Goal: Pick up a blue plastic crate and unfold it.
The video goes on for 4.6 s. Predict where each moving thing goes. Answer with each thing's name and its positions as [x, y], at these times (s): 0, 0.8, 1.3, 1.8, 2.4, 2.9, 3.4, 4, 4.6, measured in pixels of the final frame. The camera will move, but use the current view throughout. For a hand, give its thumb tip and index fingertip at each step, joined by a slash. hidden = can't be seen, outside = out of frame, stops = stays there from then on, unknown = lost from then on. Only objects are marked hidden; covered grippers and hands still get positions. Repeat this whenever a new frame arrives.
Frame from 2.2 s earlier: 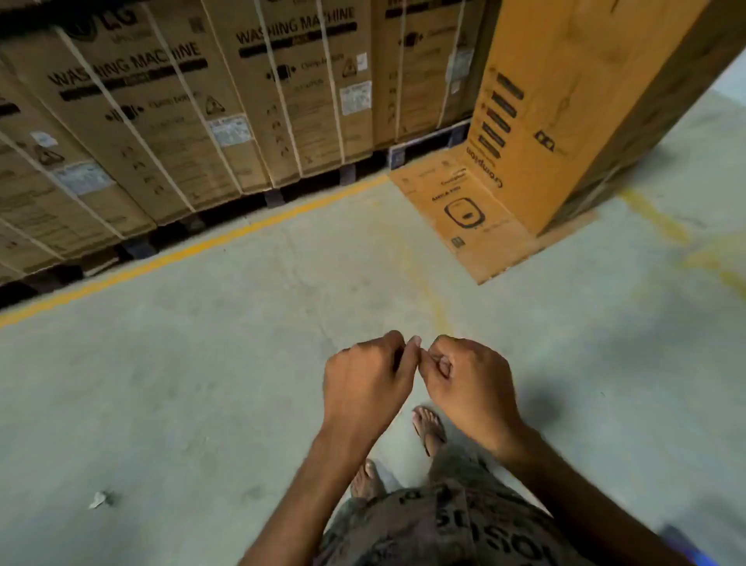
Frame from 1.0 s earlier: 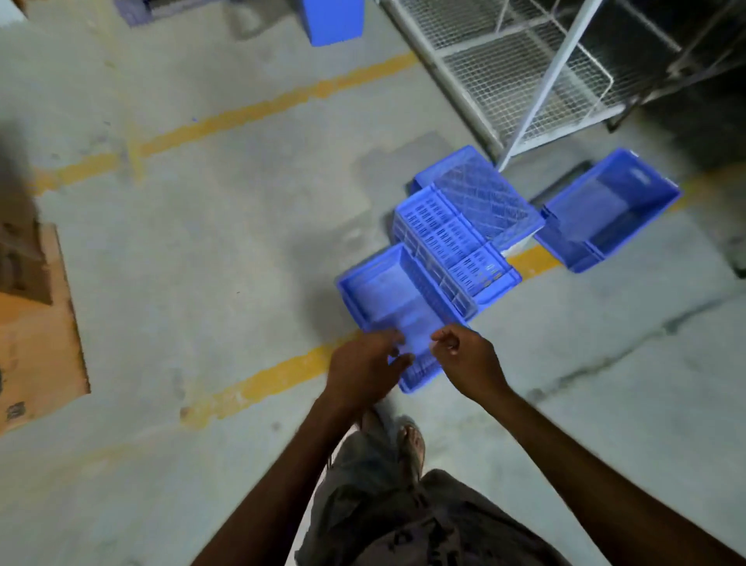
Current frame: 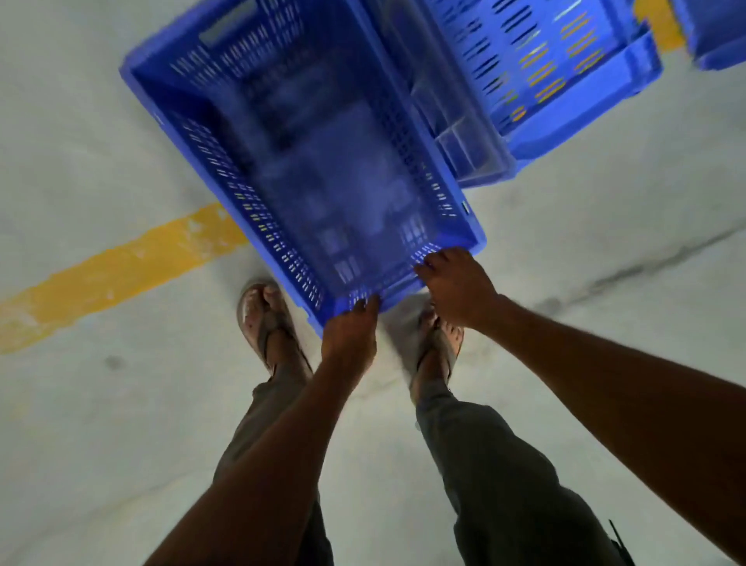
blue plastic crate: [315, 158] outside hidden hidden hidden outside outside outside outside

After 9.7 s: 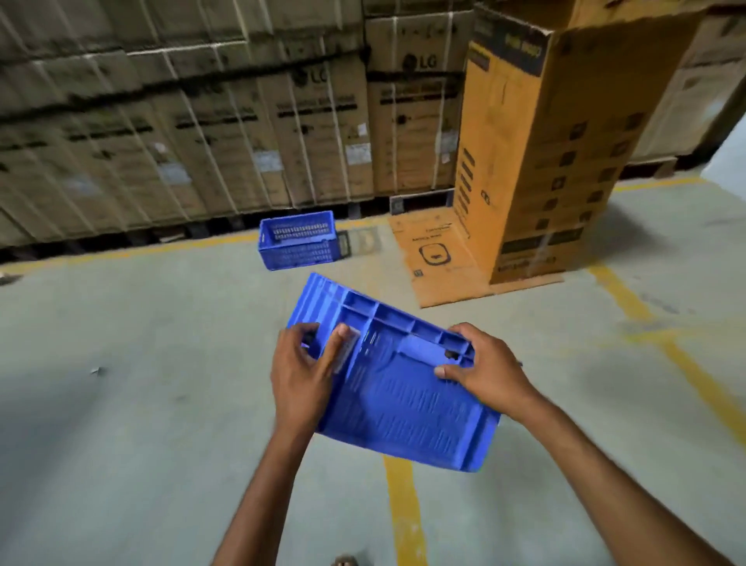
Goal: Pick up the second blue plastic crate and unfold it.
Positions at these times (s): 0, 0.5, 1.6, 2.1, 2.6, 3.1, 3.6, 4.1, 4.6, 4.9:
blue plastic crate with white sticker: [394, 376] [382, 457] [300, 357] [274, 264] [217, 210] [209, 181] [240, 158] [239, 173] [263, 190] [284, 193]
left hand: [341, 329]/[316, 327] [323, 453]/[297, 428] [244, 315]/[234, 298] [256, 235]/[242, 223] [201, 174]/[195, 164] [186, 146]/[185, 140] [204, 138]/[211, 130] [211, 147]/[220, 137] [229, 168]/[233, 172] [246, 184]/[250, 185]
right hand: [432, 373]/[438, 340] [364, 428]/[349, 390] [311, 319]/[300, 286] [282, 226]/[273, 208] [219, 144]/[223, 144] [212, 147]/[222, 142] [216, 141]/[224, 132] [247, 161]/[246, 159] [248, 178]/[248, 183] [268, 195]/[266, 194]

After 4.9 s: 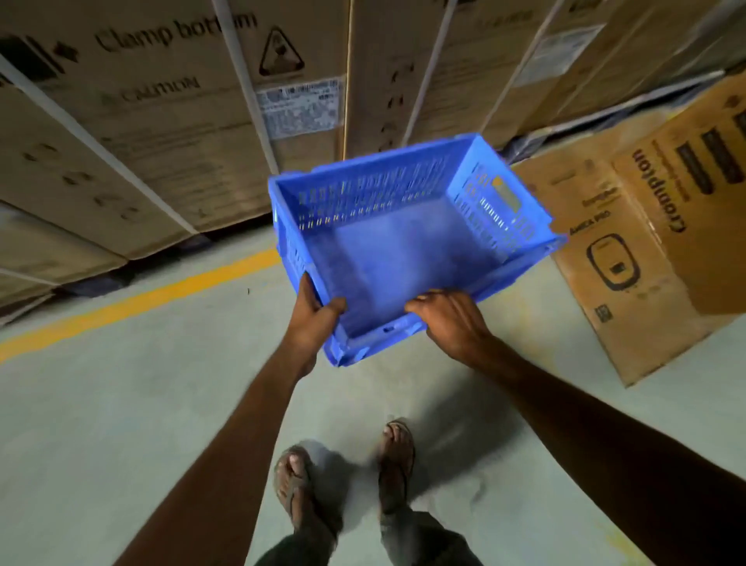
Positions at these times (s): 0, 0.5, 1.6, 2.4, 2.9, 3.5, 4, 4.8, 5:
blue plastic crate with white sticker: [402, 245] [426, 250] [426, 237] [427, 239] [422, 239] [426, 244] [413, 244] [379, 244] [379, 244]
left hand: [344, 308]/[333, 279] [333, 331]/[320, 304] [340, 348]/[320, 322] [342, 357]/[317, 331] [335, 358]/[316, 330] [332, 360]/[329, 333] [334, 350]/[326, 338] outside outside
right hand: [432, 331]/[424, 327] [409, 349]/[394, 343] [303, 296]/[297, 295] [305, 302]/[305, 304] [300, 301]/[302, 309] [352, 328]/[358, 329] [345, 333]/[348, 335] outside outside

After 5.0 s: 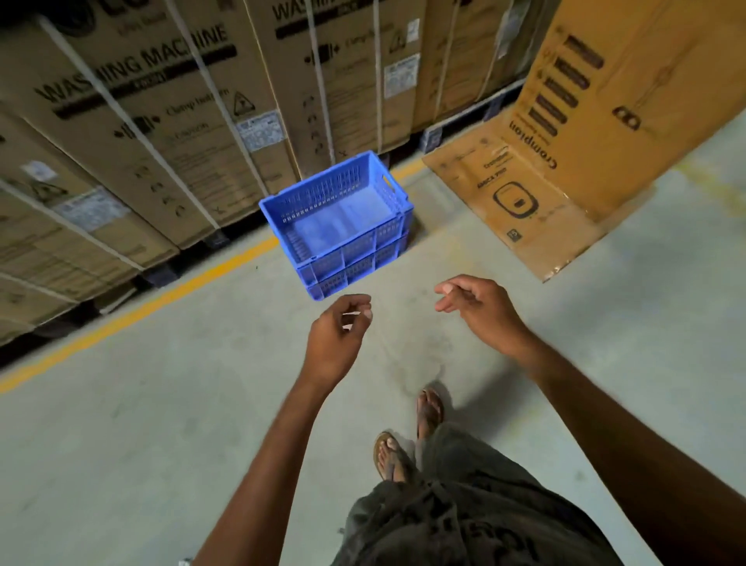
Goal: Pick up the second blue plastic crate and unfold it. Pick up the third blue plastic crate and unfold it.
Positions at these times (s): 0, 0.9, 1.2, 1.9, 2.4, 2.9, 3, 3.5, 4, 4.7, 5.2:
left hand: [368, 312]/[371, 305] outside outside outside outside outside outside outside outside outside outside
right hand: [448, 289]/[437, 295] outside outside outside outside outside outside outside outside outside outside

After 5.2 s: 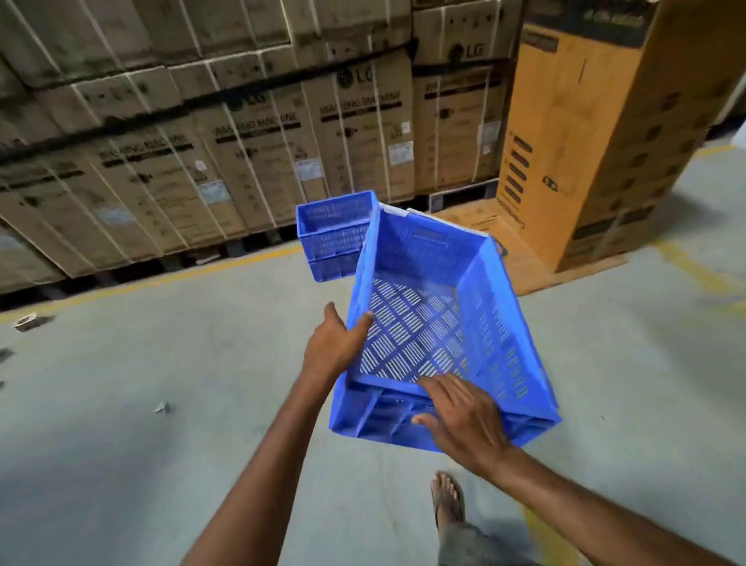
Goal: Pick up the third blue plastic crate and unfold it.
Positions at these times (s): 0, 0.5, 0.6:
blue plastic crate with lattice bottom: [437, 327] [355, 258] [330, 254]
left hand: [371, 315]/[343, 313] [300, 251]/[296, 266] [279, 252]/[280, 264]
right hand: [413, 417]/[424, 382] [371, 248]/[378, 246] [373, 244]/[372, 236]

